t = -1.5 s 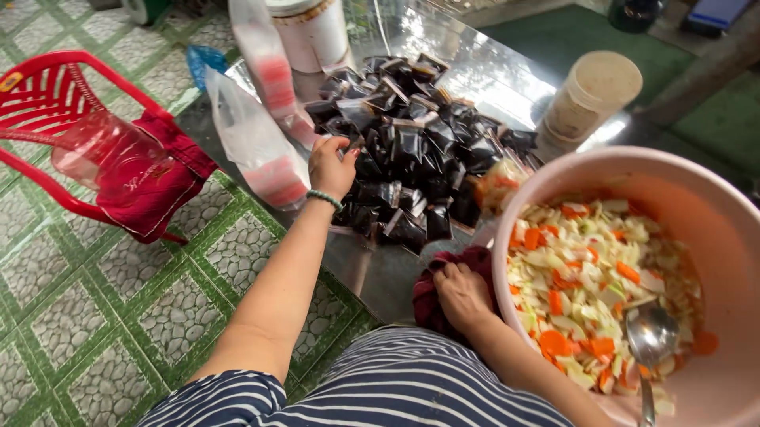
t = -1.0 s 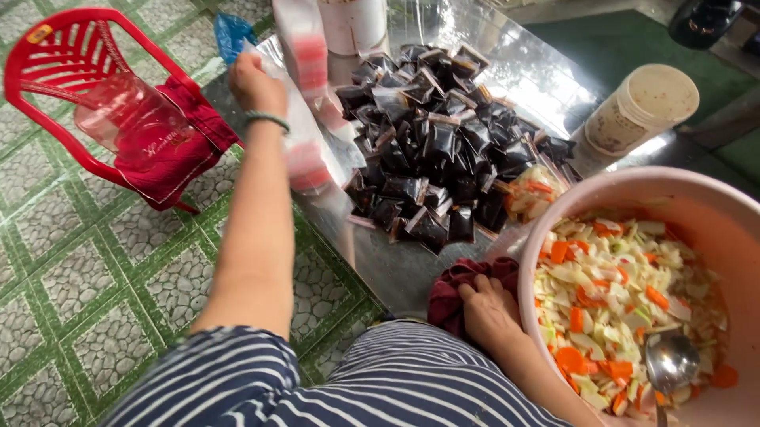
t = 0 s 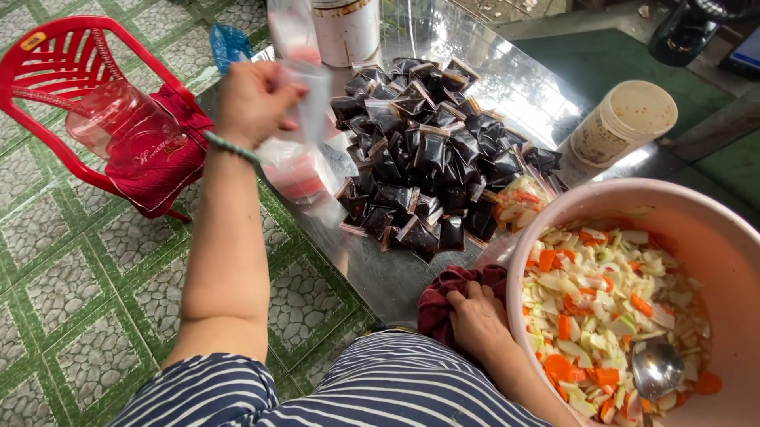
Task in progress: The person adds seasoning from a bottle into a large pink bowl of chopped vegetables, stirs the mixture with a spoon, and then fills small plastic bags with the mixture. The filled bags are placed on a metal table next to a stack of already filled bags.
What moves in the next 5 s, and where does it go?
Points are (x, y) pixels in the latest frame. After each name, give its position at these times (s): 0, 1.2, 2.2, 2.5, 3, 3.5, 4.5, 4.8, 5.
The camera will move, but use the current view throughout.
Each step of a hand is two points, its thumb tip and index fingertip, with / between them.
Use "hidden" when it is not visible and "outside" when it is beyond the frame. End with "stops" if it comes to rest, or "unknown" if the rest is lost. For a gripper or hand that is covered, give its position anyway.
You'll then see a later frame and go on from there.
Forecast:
stack of small clear zip bags: (304, 101) (475, 232) (489, 236) stops
small clear zip bag: hidden hidden (518, 245) (516, 239) (524, 197) (537, 198) (574, 289) (573, 282) (585, 292)
left hand: (307, 97)/(306, 97) (467, 225)/(457, 194) (521, 242)/(519, 240) (522, 242)/(513, 241) (550, 234)/(542, 238) (556, 235)/(547, 239) (562, 288)/(578, 280) (565, 284)/(567, 277) (575, 293)/(578, 287)
right hand: (453, 314)/(447, 296) (499, 231)/(501, 222) (523, 250)/(520, 238) (524, 251)/(522, 241) (553, 241)/(551, 236) (556, 235)/(553, 236) (609, 287)/(612, 279) (653, 410)/(635, 374) (636, 426)/(614, 393)

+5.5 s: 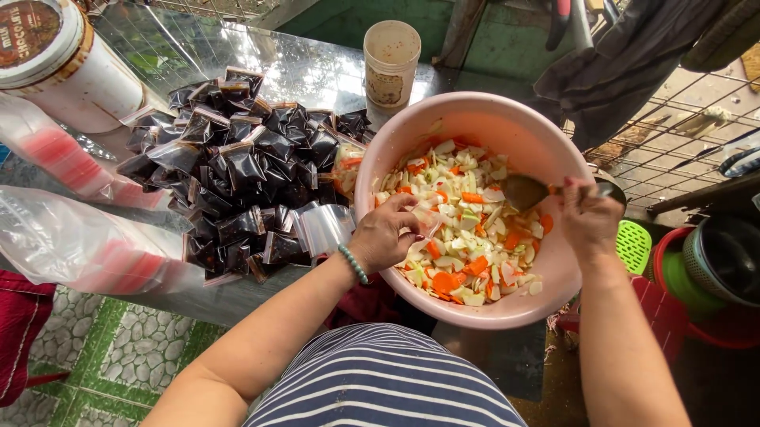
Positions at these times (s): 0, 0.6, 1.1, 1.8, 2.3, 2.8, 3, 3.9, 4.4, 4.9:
metal spoon: (551, 191) (562, 209) (496, 197) (535, 235) (562, 255) (550, 216) (510, 219) (538, 230) (557, 220) (513, 221)
small clear zip bag: (426, 222) (441, 205) (429, 214) (417, 220) (405, 223) (429, 229) (426, 223) (415, 222) (431, 224) (428, 219)
left hand: (419, 237)/(418, 234) (439, 220)/(431, 217) (424, 215)/(422, 207) (401, 230)/(401, 225) (402, 217)/(401, 211) (430, 217)/(428, 213) (424, 219)/(422, 213) (411, 224)/(410, 217) (422, 218)/(422, 216) (418, 224)/(417, 222)
right hand: (567, 178)/(559, 183) (624, 201)/(595, 212) (542, 198)/(537, 197) (554, 203)/(559, 209) (616, 241)/(598, 248) (624, 221)/(593, 226) (557, 233)/(544, 231) (566, 218)/(555, 225) (627, 219)/(595, 228) (552, 240)/(546, 238)

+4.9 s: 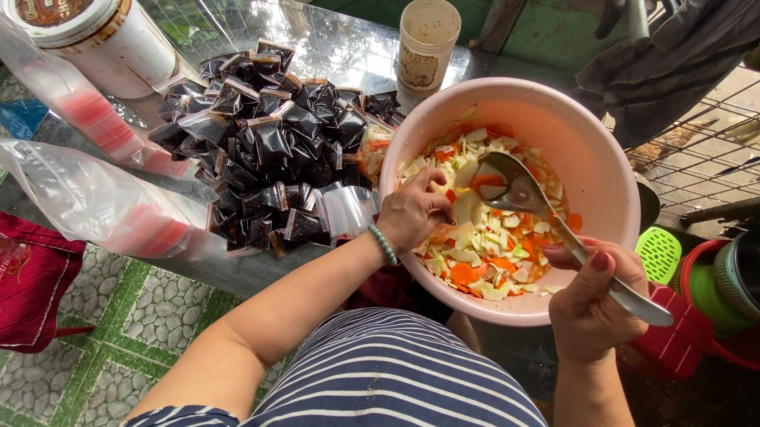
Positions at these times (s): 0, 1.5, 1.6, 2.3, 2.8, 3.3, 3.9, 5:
metal spoon: (556, 222) (576, 254) stops
small clear zip bag: (458, 213) (431, 215) (432, 216) (437, 234) (443, 239) (441, 238) (443, 238) (457, 235)
left hand: (448, 217)/(447, 215) (424, 204)/(431, 196) (428, 199)/(432, 197) (433, 215)/(434, 218) (451, 236)/(450, 228) (448, 228)/(451, 207) (439, 221)/(450, 192) (453, 214)/(442, 216)
right hand: (598, 245)/(589, 242) (453, 233)/(454, 222) (457, 228)/(460, 221) (457, 244)/(451, 222) (464, 245)/(462, 234) (463, 242)/(465, 232) (461, 234)/(464, 221) (461, 233)/(467, 222)

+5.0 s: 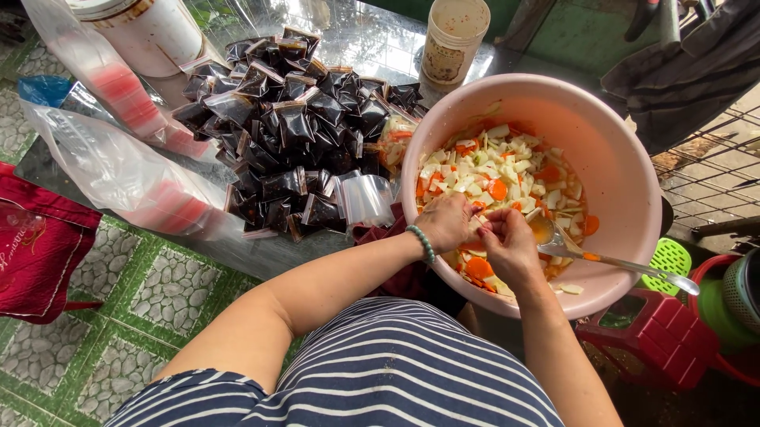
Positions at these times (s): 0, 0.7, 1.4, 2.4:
small clear zip bag: (477, 231) (445, 132) (424, 82) (424, 82)
small clear zip bag: hidden hidden (371, 167) (428, 181)
left hand: (476, 209)/(464, 211) (416, 105)/(416, 109) (359, 178)/(352, 175) (421, 190)/(427, 185)
right hand: (482, 229)/(488, 219) (500, 233)/(505, 217) (373, 274)/(368, 246) (425, 210)/(431, 183)

